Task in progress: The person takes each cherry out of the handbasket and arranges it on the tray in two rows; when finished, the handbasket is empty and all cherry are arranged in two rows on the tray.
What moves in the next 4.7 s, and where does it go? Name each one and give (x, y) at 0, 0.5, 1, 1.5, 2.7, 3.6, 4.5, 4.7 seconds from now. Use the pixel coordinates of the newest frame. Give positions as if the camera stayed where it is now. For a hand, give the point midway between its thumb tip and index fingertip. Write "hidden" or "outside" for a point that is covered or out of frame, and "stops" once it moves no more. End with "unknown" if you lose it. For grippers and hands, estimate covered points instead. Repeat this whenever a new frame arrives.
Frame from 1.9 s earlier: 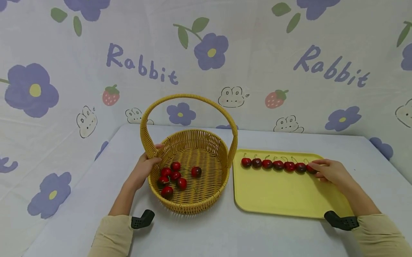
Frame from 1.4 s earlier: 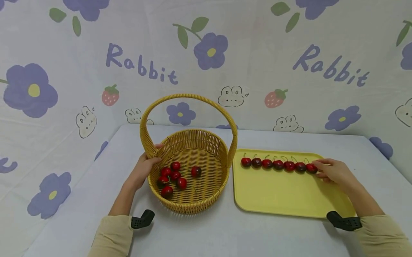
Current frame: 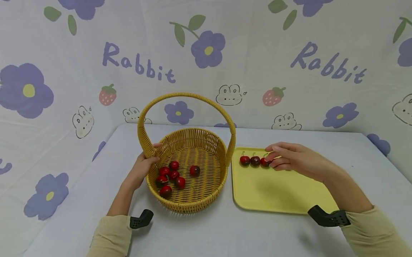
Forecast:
red cherry: (194, 171) (194, 171) (194, 171) (194, 171) (189, 170) (196, 170) (246, 166) (251, 171)
right hand: (267, 149) (234, 154) (202, 157) (193, 157) (190, 164) (198, 165) (244, 161) (249, 164)

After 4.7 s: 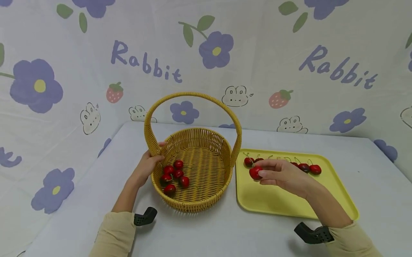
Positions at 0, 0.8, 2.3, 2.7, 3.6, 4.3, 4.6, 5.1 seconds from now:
red cherry: (256, 173) (254, 184) stops
right hand: (254, 166) (252, 176) (251, 176) (253, 174) (230, 172) (201, 166) (195, 170) (188, 175)

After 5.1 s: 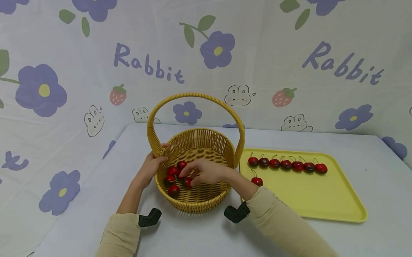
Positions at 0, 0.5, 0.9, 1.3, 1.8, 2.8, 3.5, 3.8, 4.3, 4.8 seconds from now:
red cherry: (189, 183) (188, 185) (188, 185) (187, 185) (189, 176) (214, 166) (241, 177) (256, 173) (266, 171) (269, 182)
right hand: (192, 175) (191, 181) (191, 181) (191, 180) (191, 172) (212, 164) (238, 171) (252, 166) (264, 163) (265, 172)

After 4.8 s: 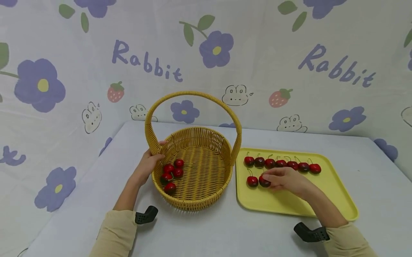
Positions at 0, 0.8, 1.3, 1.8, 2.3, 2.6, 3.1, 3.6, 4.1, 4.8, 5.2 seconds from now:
right hand: (261, 171) (261, 172) (261, 174) (262, 174) (265, 167) (256, 165) (231, 165) (217, 163) (202, 168) (189, 174) (186, 176)

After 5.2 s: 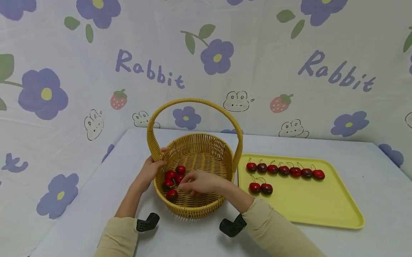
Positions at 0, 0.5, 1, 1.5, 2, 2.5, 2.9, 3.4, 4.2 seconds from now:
red cherry: (172, 195) (171, 195) (175, 198) (175, 199) (178, 200) (179, 191) (183, 185) (191, 183) (207, 187)
right hand: (186, 182) (179, 186) (179, 190) (181, 195) (182, 196) (182, 187) (185, 182) (193, 177) (209, 179)

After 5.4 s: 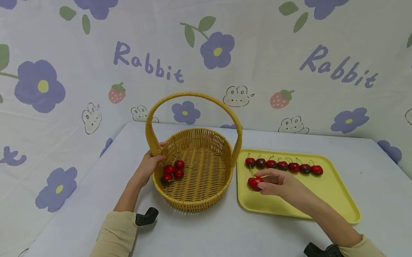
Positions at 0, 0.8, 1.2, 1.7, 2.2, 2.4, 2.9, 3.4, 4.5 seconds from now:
red cherry: (257, 184) (277, 185) (276, 187) stops
right hand: (256, 175) (274, 175) (274, 178) (273, 178) (274, 177) (273, 177) (276, 174) (279, 164) (226, 163)

